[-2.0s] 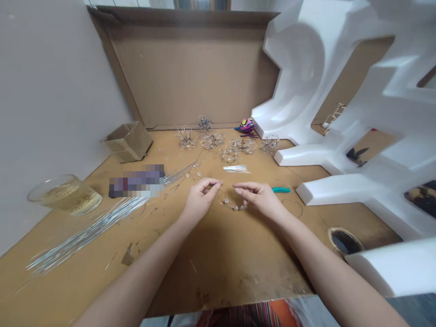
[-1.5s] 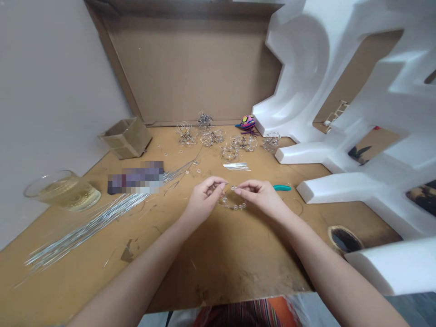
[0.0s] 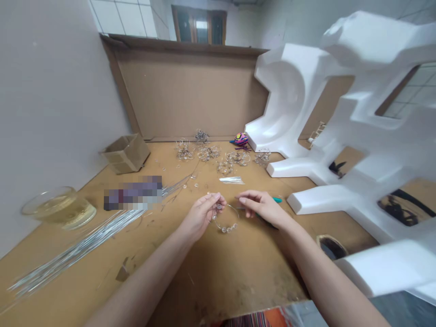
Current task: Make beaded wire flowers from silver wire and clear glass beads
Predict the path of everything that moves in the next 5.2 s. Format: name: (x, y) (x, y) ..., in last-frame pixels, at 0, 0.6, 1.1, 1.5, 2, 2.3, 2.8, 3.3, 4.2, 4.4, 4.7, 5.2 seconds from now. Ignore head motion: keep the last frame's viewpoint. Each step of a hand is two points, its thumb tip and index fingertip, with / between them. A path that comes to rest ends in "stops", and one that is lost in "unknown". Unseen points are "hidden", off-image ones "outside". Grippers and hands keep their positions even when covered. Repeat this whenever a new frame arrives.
silver wire loop with clear beads: (225, 219) (227, 224) (226, 229) (228, 226) (228, 227) (226, 227) (232, 216) (229, 216) (228, 220) (232, 227) (234, 220) (235, 222)
green-handled needle-nose pliers: (271, 201) (258, 208) (267, 214) (265, 216) (263, 218) (263, 221) (271, 217) (268, 223) (260, 219) (259, 219) (263, 214) (259, 214)
left hand: (221, 194)/(224, 200) (223, 196)/(225, 202) (222, 198)/(226, 205) (223, 198)/(227, 205) (223, 198)/(227, 205) (222, 198)/(227, 205) (223, 196)/(227, 199) (223, 196)/(225, 204) (226, 201)/(228, 210) (232, 205)/(234, 214) (234, 208)/(236, 213) (234, 209)/(239, 214)
right hand: (241, 200)/(236, 199) (271, 216)/(263, 205) (283, 224)/(279, 218) (283, 226)/(280, 223) (281, 229)/(280, 226) (278, 232)/(279, 231) (281, 231)/(280, 230) (278, 234)/(280, 234) (276, 230)/(275, 229) (275, 228)/(272, 225) (276, 223)/(273, 218) (271, 223)/(265, 210)

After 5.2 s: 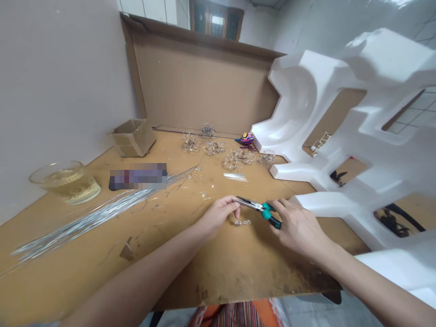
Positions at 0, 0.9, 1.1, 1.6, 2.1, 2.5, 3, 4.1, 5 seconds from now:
silver wire loop with clear beads: (240, 215) (240, 217) (240, 215) (238, 213) (237, 210) (240, 212) (244, 218) (247, 221) (247, 222)
green-handled needle-nose pliers: (264, 210) (270, 215) (271, 215) (268, 216) (261, 217) (264, 215) (270, 214) (277, 210) (279, 209)
left hand: (241, 203)/(244, 208) (237, 196)/(243, 208) (235, 194)/(242, 206) (234, 195)/(240, 205) (232, 196)/(239, 203) (235, 196)/(239, 208) (238, 199)/(241, 212) (244, 201)/(241, 210) (244, 202)/(243, 210)
right hand: (273, 220)/(269, 208) (279, 227)/(271, 215) (281, 226)/(275, 213) (275, 226)/(273, 216) (264, 227)/(266, 218) (268, 224)/(269, 212) (284, 217)/(276, 206) (285, 215)/(283, 205) (288, 214)/(285, 205)

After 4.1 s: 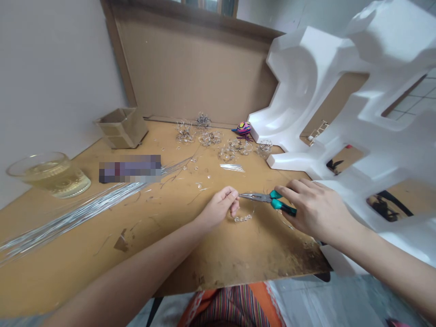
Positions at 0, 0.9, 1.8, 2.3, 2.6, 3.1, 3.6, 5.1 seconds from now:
silver wire loop with clear beads: (243, 211) (242, 211) (231, 195) (240, 209) (235, 209) (235, 213) (245, 202) (237, 203)
green-handled needle-nose pliers: (272, 199) (274, 198) (274, 198) (251, 181) (246, 185) (247, 186) (255, 179) (253, 182)
left hand: (240, 191)/(237, 200) (239, 192)/(238, 200) (228, 183)/(228, 190) (239, 192)/(237, 200) (237, 189)/(235, 196) (236, 190)/(234, 202) (238, 191)/(238, 195) (234, 190)/(234, 196)
right hand: (281, 203)/(278, 194) (283, 202)/(281, 193) (277, 209)/(274, 200) (247, 194)/(246, 190) (244, 191)/(240, 194) (244, 199)/(241, 193) (253, 184)/(250, 186) (244, 193)/(244, 189)

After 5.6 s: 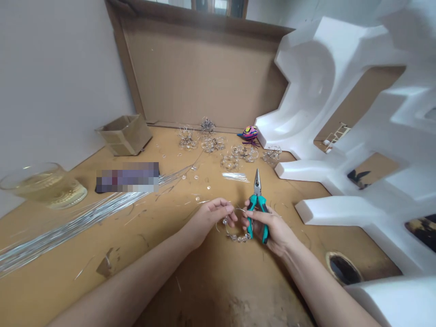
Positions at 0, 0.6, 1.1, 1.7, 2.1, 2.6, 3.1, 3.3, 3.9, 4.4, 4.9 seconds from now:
silver wire loop with clear beads: (237, 226) (236, 230) (230, 224) (229, 217) (231, 213) (234, 219) (230, 230) (233, 235) (232, 236) (233, 235) (239, 238)
green-handled needle-nose pliers: (258, 199) (256, 200) (249, 204) (253, 214) stops
left hand: (234, 207)/(234, 211) (234, 208)/(236, 217) (226, 202)/(233, 211) (223, 201)/(230, 204) (222, 198)/(229, 201) (229, 202)/(233, 211) (232, 213)/(228, 216) (226, 212)/(227, 214) (220, 207)/(226, 201) (228, 212)/(227, 218) (234, 212)/(228, 214)
right hand: (247, 213)/(247, 206) (247, 215)/(246, 207) (249, 212)/(251, 202) (248, 207)/(244, 203) (242, 222)/(240, 203) (244, 212)/(240, 211) (243, 186)/(243, 185) (234, 184)/(236, 177) (234, 198)/(231, 196) (231, 215)/(232, 217) (238, 219)/(237, 217)

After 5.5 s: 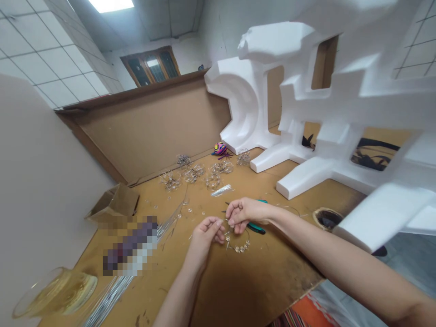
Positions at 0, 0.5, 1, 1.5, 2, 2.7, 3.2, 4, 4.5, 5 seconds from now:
silver wire loop with clear beads: (237, 239) (237, 240) (234, 243) (232, 246) (231, 247) (230, 247) (229, 248) (232, 246) stops
green-handled needle-nose pliers: (245, 218) (245, 218) (241, 215) (251, 203) (244, 210) (245, 210) (246, 211) (253, 215) (264, 210) (255, 214)
short piece of silver wire: (225, 222) (228, 222) (222, 226) (216, 228) (221, 232) (221, 234) (222, 235) (225, 235) (232, 233) (225, 232)
left hand: (223, 221)/(222, 223) (227, 224)/(226, 227) (221, 222)/(220, 225) (216, 224)/(213, 226) (218, 227)/(213, 232) (220, 231)/(215, 233) (220, 231)/(216, 235) (226, 226)/(225, 229) (231, 232)/(229, 234) (224, 227)/(223, 231)
right hand: (229, 225)/(227, 218) (232, 216)/(230, 214) (248, 227)/(241, 209) (257, 202)/(248, 197) (247, 203)/(240, 200) (248, 204)/(241, 200) (250, 203)/(242, 201) (265, 213)/(259, 214) (279, 207)/(275, 210) unknown

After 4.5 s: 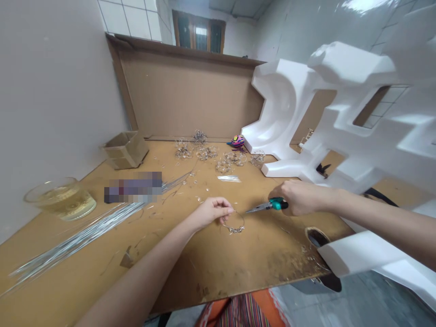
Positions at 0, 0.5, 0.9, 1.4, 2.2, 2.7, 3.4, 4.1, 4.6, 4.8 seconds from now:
green-handled needle-nose pliers: (274, 204) (266, 204) (260, 204) (258, 204) (267, 200) (265, 199) (259, 208) (260, 209) stops
short piece of silver wire: (236, 213) (229, 210) (230, 212) (230, 212) (231, 207) stops
left hand: (236, 211)/(231, 213) (231, 205)/(228, 208) (232, 205)/(228, 209) (232, 205)/(228, 208) (230, 200)/(228, 202) (230, 198)/(227, 202) (233, 200)/(227, 206) stops

